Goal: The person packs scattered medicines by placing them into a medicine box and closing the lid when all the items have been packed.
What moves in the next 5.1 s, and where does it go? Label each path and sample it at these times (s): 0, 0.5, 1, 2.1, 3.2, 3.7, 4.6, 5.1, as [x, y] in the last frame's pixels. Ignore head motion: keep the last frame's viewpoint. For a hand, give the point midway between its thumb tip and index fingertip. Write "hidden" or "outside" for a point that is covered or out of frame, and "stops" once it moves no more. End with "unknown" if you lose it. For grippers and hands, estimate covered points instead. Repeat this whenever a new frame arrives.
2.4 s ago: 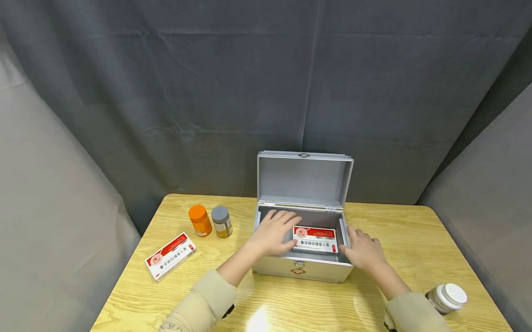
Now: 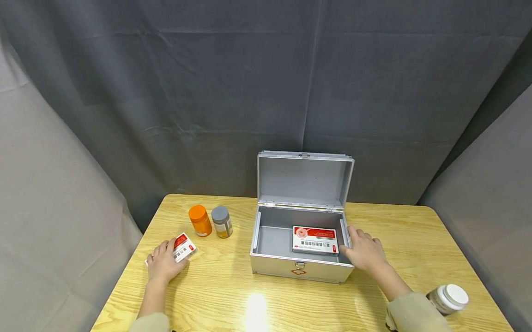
red and white medicine carton: [171, 255] [172, 254] hidden [176, 233] [207, 216] [229, 214] [259, 210] [278, 213]

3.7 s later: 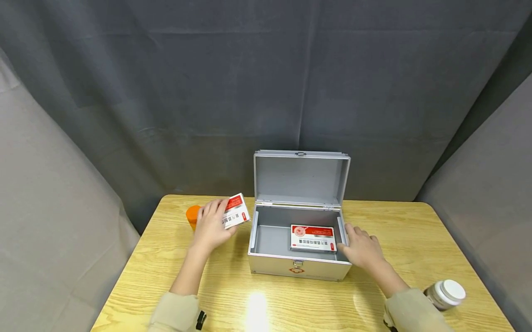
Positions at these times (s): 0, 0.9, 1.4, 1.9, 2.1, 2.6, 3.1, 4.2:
red and white medicine carton: [226, 214] [256, 209] [275, 212] [288, 218] [293, 221] [301, 226] [309, 229] [311, 235]
left hand: [242, 211] [272, 208] [290, 212] [303, 218] [308, 222] [316, 227] [325, 230] [327, 236]

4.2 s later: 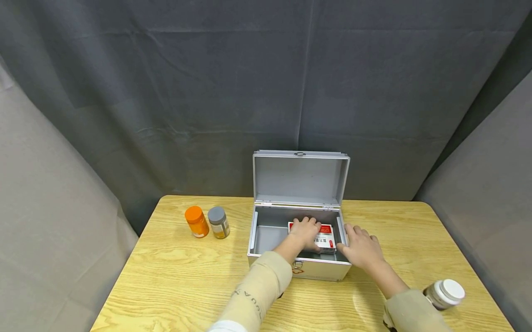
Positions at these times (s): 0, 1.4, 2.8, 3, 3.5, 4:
left hand: [326, 236] [327, 238] [326, 235] [326, 232] [321, 231] [309, 227]

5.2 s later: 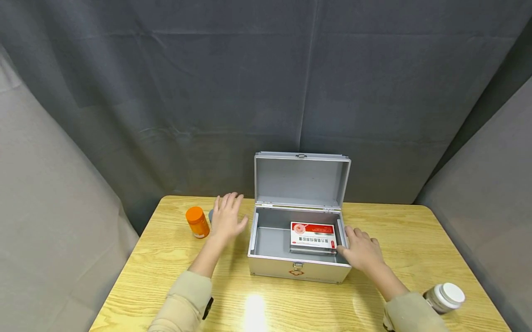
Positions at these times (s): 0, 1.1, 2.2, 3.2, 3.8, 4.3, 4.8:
gray-capped medicine bottle: [212, 218] [220, 222] [220, 222] [223, 221] [228, 216] [235, 209] [248, 206]

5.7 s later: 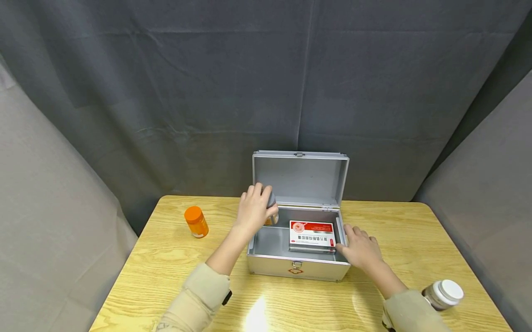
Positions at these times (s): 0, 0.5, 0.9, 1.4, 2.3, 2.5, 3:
gray-capped medicine bottle: [269, 208] [272, 215] [272, 221] [271, 226] stops
left hand: [281, 197] [286, 203] [286, 209] [287, 214] [288, 218] stops

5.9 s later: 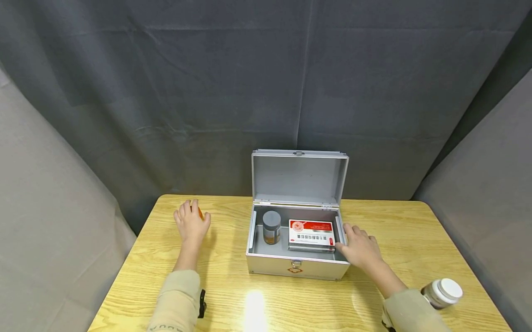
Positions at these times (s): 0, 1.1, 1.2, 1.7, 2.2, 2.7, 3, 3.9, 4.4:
orange medicine bottle: [196, 218] [196, 221] [196, 220] [197, 221] [205, 216] [216, 207] [221, 204] [243, 202] [257, 211]
left hand: [212, 206] [207, 208] [207, 209] [210, 208] [218, 203] [228, 196] [232, 193] [257, 190] [270, 198]

